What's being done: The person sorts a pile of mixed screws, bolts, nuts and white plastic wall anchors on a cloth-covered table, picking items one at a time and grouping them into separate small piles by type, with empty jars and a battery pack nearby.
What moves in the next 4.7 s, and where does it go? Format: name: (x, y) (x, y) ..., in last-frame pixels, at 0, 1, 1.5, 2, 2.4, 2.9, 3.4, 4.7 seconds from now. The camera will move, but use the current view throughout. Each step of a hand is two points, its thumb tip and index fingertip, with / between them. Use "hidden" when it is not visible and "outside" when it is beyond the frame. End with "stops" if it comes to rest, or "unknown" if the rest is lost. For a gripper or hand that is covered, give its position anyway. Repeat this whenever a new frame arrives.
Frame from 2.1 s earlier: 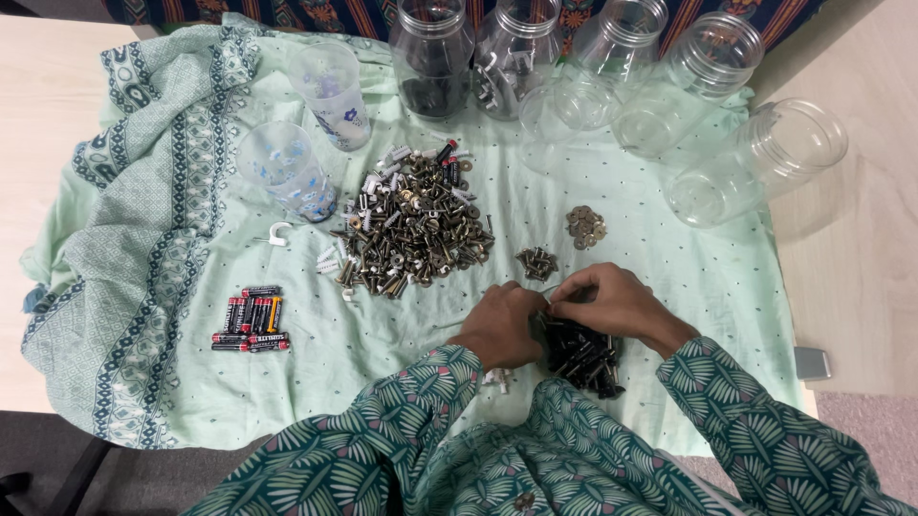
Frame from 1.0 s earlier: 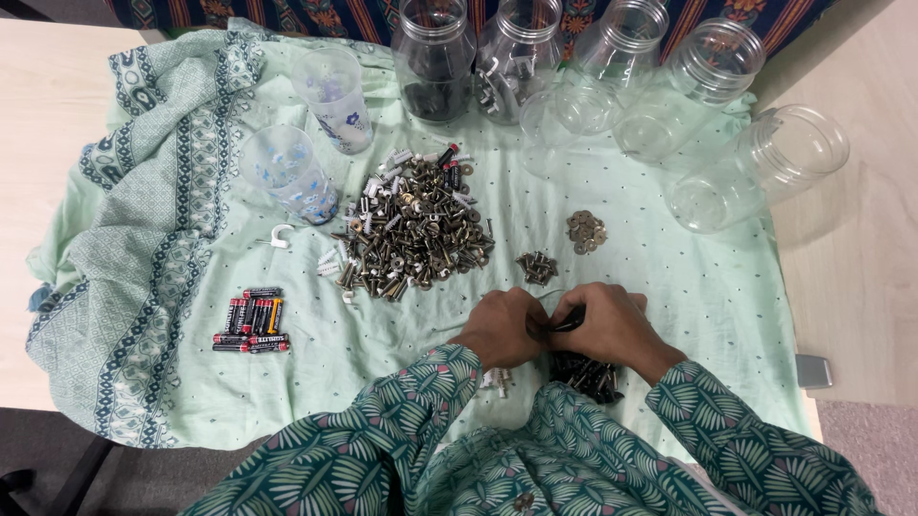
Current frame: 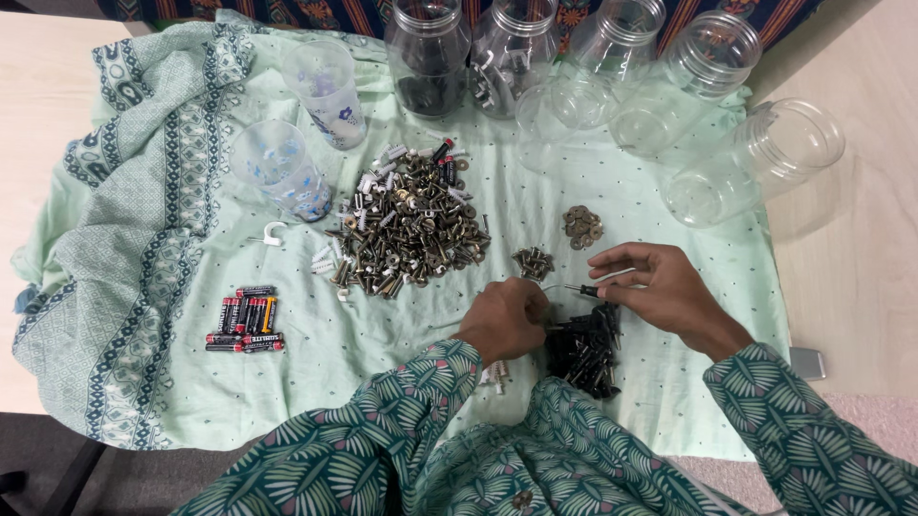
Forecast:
black screw: (588, 291) (595, 331) hidden hidden hidden hidden hidden hidden
left hand: (535, 332)/(538, 312) (565, 352)/(563, 336) (562, 355)/(563, 326) (554, 360)/(560, 316) (554, 360)/(561, 317) (552, 358)/(559, 314) (551, 357)/(559, 314) (564, 403)/(562, 286)
right hand: (604, 293)/(593, 269) (612, 350)/(600, 322) (625, 340)/(597, 309) (642, 320)/(614, 308) (619, 322)/(613, 312) (622, 333)/(625, 327) (621, 354)/(623, 346) (606, 353)/(592, 315)

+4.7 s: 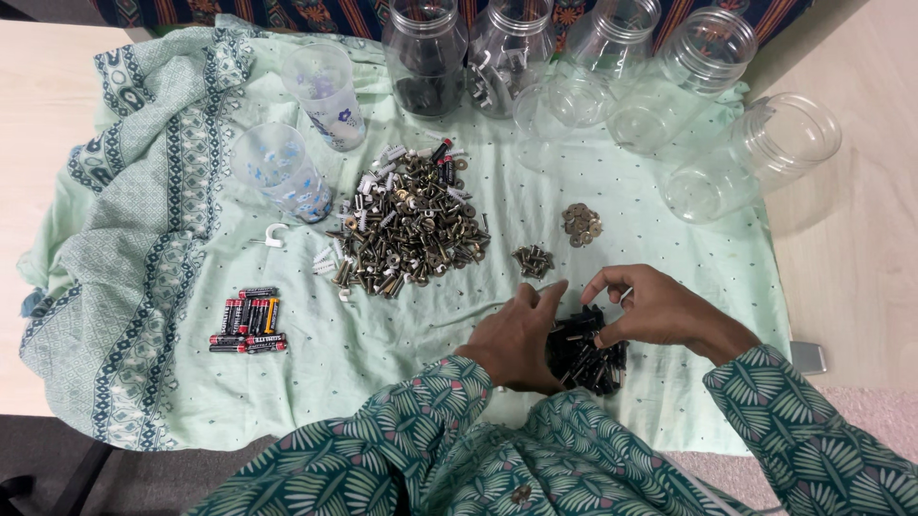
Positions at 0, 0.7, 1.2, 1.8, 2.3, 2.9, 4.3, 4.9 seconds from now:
left hand: (562, 397)/(559, 281) (580, 400)/(567, 289) (584, 403)/(556, 293) (501, 339)/(489, 287) (404, 383)/(412, 340) (435, 412)/(438, 357) (436, 396)/(440, 356) (429, 403)/(441, 356)
right hand: (603, 347)/(589, 309) (606, 345)/(591, 306) (584, 337)/(574, 303) (510, 309)/(505, 282) (479, 367)/(447, 350) (506, 374)/(478, 343) (470, 403)/(456, 351) (477, 410)/(458, 350)

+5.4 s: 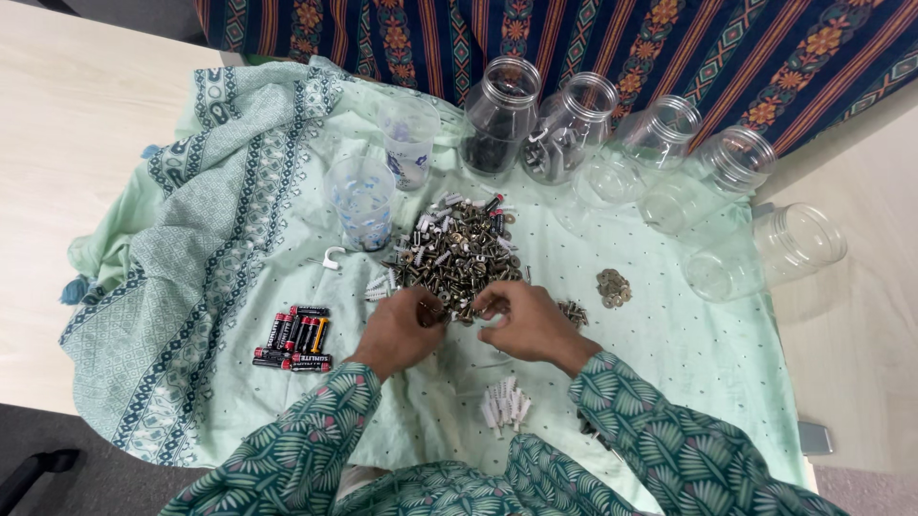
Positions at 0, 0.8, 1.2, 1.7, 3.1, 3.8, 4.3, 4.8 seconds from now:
small bunch of white wall anchors: (379, 288) (388, 281) (389, 283) (389, 287) (471, 343) (495, 390) (498, 396) (492, 398)
left hand: (441, 324)/(435, 310) (399, 290)/(383, 271) (393, 297)/(381, 278) (397, 296)/(380, 282) (463, 344)/(453, 339) (485, 397)/(470, 392) (492, 402)/(478, 396) (472, 399)/(460, 397)
right hand: (480, 334)/(478, 309) (406, 285)/(400, 273) (403, 291)/(397, 274) (405, 293)/(400, 282) (488, 349)/(482, 350) (519, 418)/(515, 394) (514, 427)/(513, 397) (515, 434)/(510, 402)

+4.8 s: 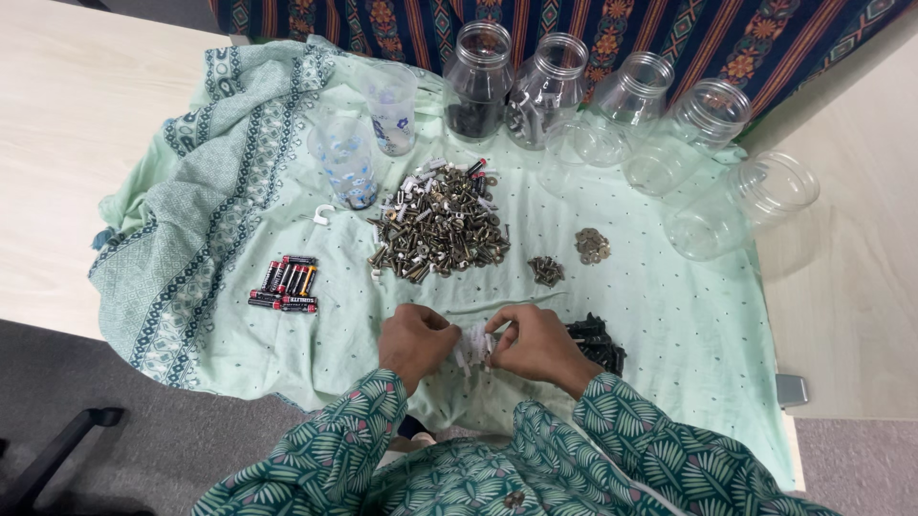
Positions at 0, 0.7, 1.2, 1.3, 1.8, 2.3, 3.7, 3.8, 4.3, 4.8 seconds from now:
left hand: (455, 330)/(445, 332) (453, 350)/(443, 347) (457, 351)/(443, 347) (457, 347)/(444, 344) (434, 306)/(422, 301) (401, 271)/(396, 265) (448, 238)/(455, 224) (445, 237)/(453, 224) (446, 217)/(439, 213) (434, 219)/(430, 217)
right hand: (495, 363)/(492, 338) (494, 378)/(488, 322) (495, 377)/(490, 320) (498, 375)/(495, 318) (465, 309)/(470, 284) (420, 298)/(422, 281) (460, 247)/(466, 232) (462, 245)/(468, 232) (485, 241)/(491, 224) (502, 243)/(509, 226)

